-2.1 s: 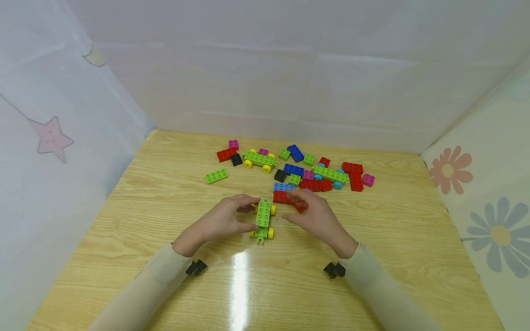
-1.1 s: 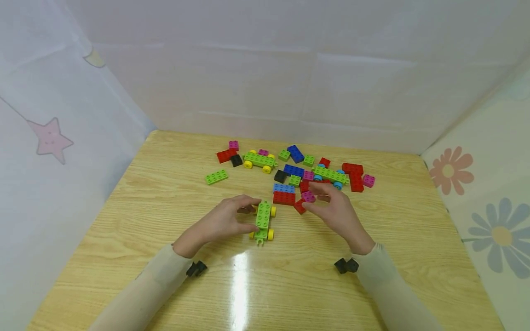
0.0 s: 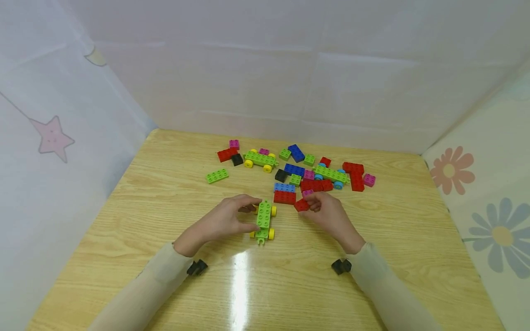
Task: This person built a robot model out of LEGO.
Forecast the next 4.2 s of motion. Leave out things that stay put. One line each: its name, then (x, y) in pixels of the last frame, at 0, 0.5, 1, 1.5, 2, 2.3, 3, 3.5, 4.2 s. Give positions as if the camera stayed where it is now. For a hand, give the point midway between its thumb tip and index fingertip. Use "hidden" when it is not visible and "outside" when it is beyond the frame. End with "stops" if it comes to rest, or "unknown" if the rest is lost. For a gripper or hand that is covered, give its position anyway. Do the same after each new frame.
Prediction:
small red square brick: (301, 206) (302, 206) (302, 205) (300, 203) (294, 198) (287, 198) (272, 200) (267, 203) (266, 206)
left hand: (255, 215) (255, 215) (255, 215) (254, 215) (255, 215) (255, 215) (252, 205) stops
right hand: (295, 207) (294, 209) (295, 209) (294, 206) (288, 200) (282, 200) (267, 202) (261, 204) (260, 206)

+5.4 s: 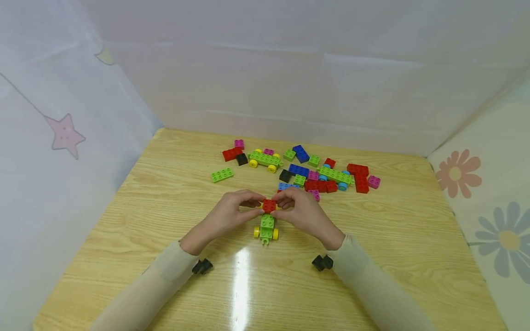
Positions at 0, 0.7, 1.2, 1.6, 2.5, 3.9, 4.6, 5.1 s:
green wheeled base with green brick on top: (267, 223) (267, 223) (267, 223) (267, 223) (256, 216) (244, 208) stops
small red square brick: (269, 206) (269, 207) (269, 207) (269, 206) (257, 199) (246, 191) stops
left hand: (259, 207) (258, 208) (259, 208) (258, 208) (249, 200) (237, 191) (237, 191) (236, 186)
right hand: (264, 207) (264, 209) (264, 209) (264, 209) (253, 201) (264, 158) stops

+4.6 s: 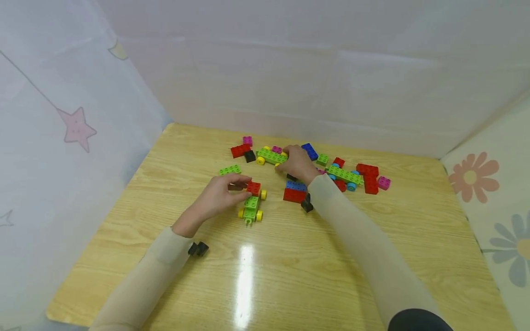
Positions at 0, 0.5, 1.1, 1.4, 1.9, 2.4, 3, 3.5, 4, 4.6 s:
flat green base with yellow wheels: (272, 157) (274, 157) (283, 162) (292, 180) (302, 206) (299, 213) (295, 217) (294, 214) stops
left hand: (244, 188) (244, 183) (255, 184) (274, 202) (287, 221) (284, 227) stops
right hand: (271, 159) (273, 159) (282, 166) (293, 185) (303, 211) (298, 223) (295, 230) (293, 228) (293, 222) (293, 221)

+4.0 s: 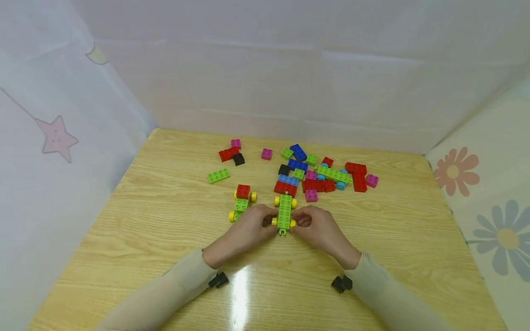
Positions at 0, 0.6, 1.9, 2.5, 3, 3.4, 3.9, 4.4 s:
right hand: (284, 224) (284, 223) (297, 181) (295, 171) (292, 167) (292, 167) (292, 171) (302, 186)

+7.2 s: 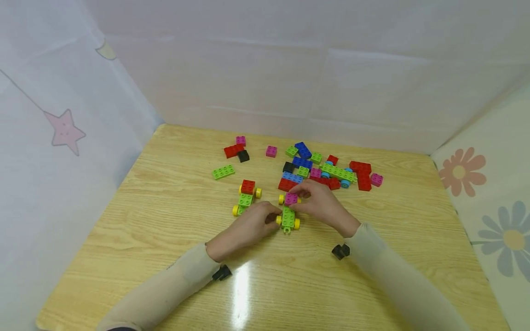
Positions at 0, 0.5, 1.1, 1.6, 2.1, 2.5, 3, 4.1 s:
left hand: (274, 221) (274, 216) (280, 200) stops
right hand: (282, 201) (282, 203) (286, 200) (285, 202) (284, 203) (285, 203) (284, 203) (297, 198)

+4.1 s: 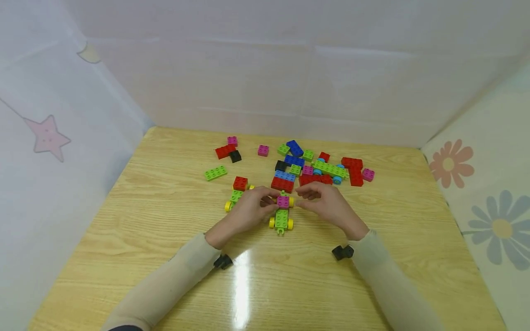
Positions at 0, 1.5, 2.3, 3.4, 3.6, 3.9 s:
right hand: (290, 197) (294, 175) (281, 173) (262, 164) (255, 161) (241, 160)

